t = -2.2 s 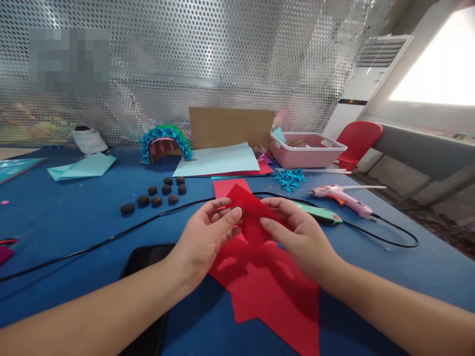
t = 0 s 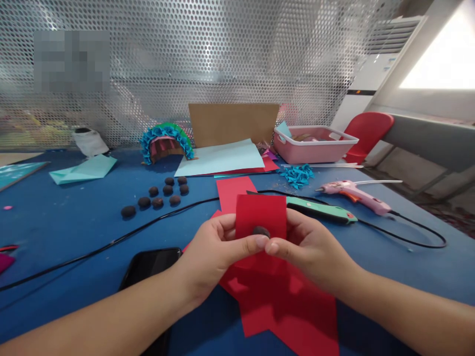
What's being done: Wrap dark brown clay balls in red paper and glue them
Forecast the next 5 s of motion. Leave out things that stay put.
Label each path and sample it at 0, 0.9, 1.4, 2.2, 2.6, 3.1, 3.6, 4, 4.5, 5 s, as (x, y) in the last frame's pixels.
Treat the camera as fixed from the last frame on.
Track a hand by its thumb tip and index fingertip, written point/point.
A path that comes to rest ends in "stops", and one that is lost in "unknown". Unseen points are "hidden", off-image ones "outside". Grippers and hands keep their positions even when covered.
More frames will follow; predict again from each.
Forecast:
small red paper square: (261, 233) (259, 236) (260, 237) (264, 241) (241, 231) (261, 233) (298, 238) (262, 235) (263, 239) (266, 232)
dark brown clay ball: (260, 234) (261, 234) (260, 235) (263, 237) (241, 225) (260, 243) hidden hidden hidden hidden
left hand: (271, 239)/(270, 226) (261, 225)/(268, 220) (254, 217)/(268, 227) (255, 222)/(269, 228) (234, 209)/(247, 215) (270, 251)/(263, 230) (242, 223)/(241, 212) (265, 236)/(259, 212) (257, 222)/(266, 224) (261, 225)/(258, 222)
right hand: (263, 240)/(255, 222) (260, 235)/(249, 222) (258, 231)/(250, 223) (254, 251)/(249, 226) (281, 230)/(267, 202) (269, 258)/(262, 238) (285, 238)/(275, 233) (297, 241)/(277, 234) (271, 220)/(274, 234) (266, 243)/(260, 230)

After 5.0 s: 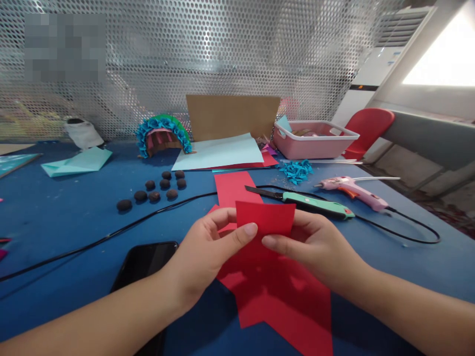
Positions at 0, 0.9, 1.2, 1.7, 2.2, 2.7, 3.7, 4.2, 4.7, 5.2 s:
small red paper square: (263, 227) (261, 241) (260, 240) (262, 239) (258, 242) (262, 234) (255, 243) (264, 232) (258, 227) (259, 220)
left hand: (259, 220)/(256, 217) (271, 244)/(256, 214) (271, 240)/(261, 216) (266, 229)/(256, 211) (267, 232)/(257, 213) (268, 233)/(251, 213) (266, 236)/(267, 233) (279, 254)/(275, 235) (270, 241)/(265, 223) (259, 222)/(246, 213)
right hand: (264, 238)/(258, 225) (266, 225)/(262, 235) (269, 226)/(261, 238) (265, 236)/(252, 235) (261, 245)/(247, 242) (266, 233)/(253, 227) (277, 246)/(273, 250) (267, 240)/(281, 201) (266, 241)/(268, 216) (271, 242)/(276, 198)

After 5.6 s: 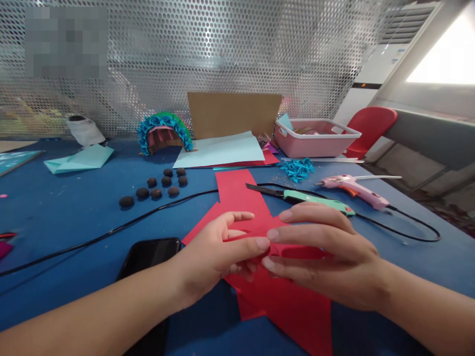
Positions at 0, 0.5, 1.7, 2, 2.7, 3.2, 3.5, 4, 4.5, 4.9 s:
small red paper square: (273, 240) (268, 229) (260, 239) (260, 239) (264, 235) (263, 243) (268, 242) (269, 244) (270, 244) (266, 238)
left hand: (272, 236)/(257, 218) (269, 236)/(268, 232) (272, 252)/(266, 253) (271, 251)/(264, 253) (266, 237)/(270, 240) (263, 232)/(266, 238) (267, 238)/(266, 230) (269, 247)/(266, 237) (267, 249)/(271, 241) (267, 238)/(267, 228)
right hand: (279, 254)/(271, 262) (279, 252)/(267, 258) (277, 261)/(267, 269) (277, 260)/(263, 268) (261, 249)/(270, 213) (272, 257)/(265, 258) (273, 232)/(266, 236) (277, 234)/(281, 235) (273, 248)/(274, 250) (273, 241)/(270, 246)

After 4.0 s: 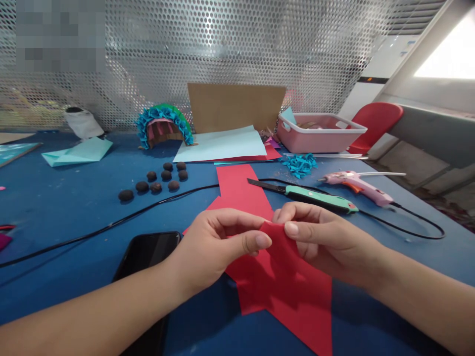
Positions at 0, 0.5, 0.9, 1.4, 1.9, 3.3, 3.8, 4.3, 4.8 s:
small red paper square: (277, 239) (277, 239) (271, 233) (273, 239) (270, 234) (264, 236) (264, 229) (268, 231) (263, 222)
left hand: (277, 242)/(274, 232) (274, 244)/(279, 236) (273, 233)/(272, 223) (270, 227)/(265, 224) (274, 233)/(272, 226) (271, 234)/(262, 229) (268, 235)/(264, 222) (263, 229)/(264, 212) (266, 223)/(264, 221)
right hand: (286, 228)/(289, 230) (281, 243)/(281, 246) (278, 237)/(276, 241) (270, 249)/(266, 234) (277, 248)/(273, 257) (270, 243)/(274, 247) (266, 231)/(265, 227) (276, 235)/(274, 237) (279, 231)/(273, 230)

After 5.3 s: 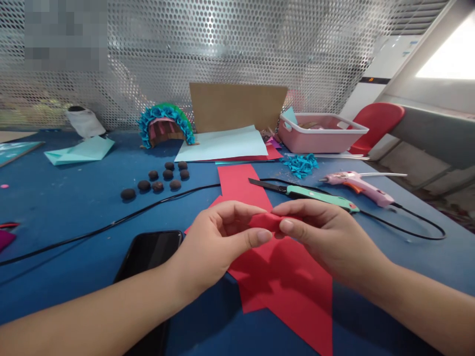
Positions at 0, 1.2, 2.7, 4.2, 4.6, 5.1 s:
small red paper square: (266, 223) (281, 252) (268, 222) (277, 244) (273, 233) (267, 243)
left hand: (277, 233)/(269, 220) (280, 238)/(279, 245) (265, 212)/(260, 213) (284, 243)/(292, 237) (274, 232)/(283, 225) (273, 234)/(278, 226)
right hand: (278, 227)/(276, 216) (294, 250)/(290, 252) (281, 225)/(271, 222) (286, 245)/(278, 251) (282, 230)/(270, 228) (287, 248)/(263, 248)

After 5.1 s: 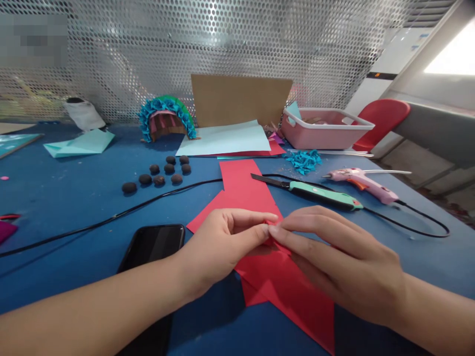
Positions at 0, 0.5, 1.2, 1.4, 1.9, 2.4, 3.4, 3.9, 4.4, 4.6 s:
small red paper square: (273, 235) (277, 226) (279, 223) (279, 221) (280, 215) (279, 218) (278, 218) (270, 223) (284, 233) (277, 223)
left hand: (280, 227)/(285, 219) (280, 220)/(284, 209) (285, 216)/(287, 211) (283, 216)/(281, 216) (285, 218)/(286, 214) (288, 228)/(287, 219) (288, 223)/(286, 216) (273, 205)/(281, 222) (294, 228)/(279, 214) (279, 216)/(265, 215)
right hand: (295, 241)/(270, 240) (307, 236)/(282, 236) (294, 236)/(287, 238) (295, 231)/(287, 234) (293, 227)/(296, 224) (301, 231)/(290, 238) (347, 173)/(349, 174) (386, 188)/(392, 196) (286, 239)/(283, 237) (271, 229)/(270, 229)

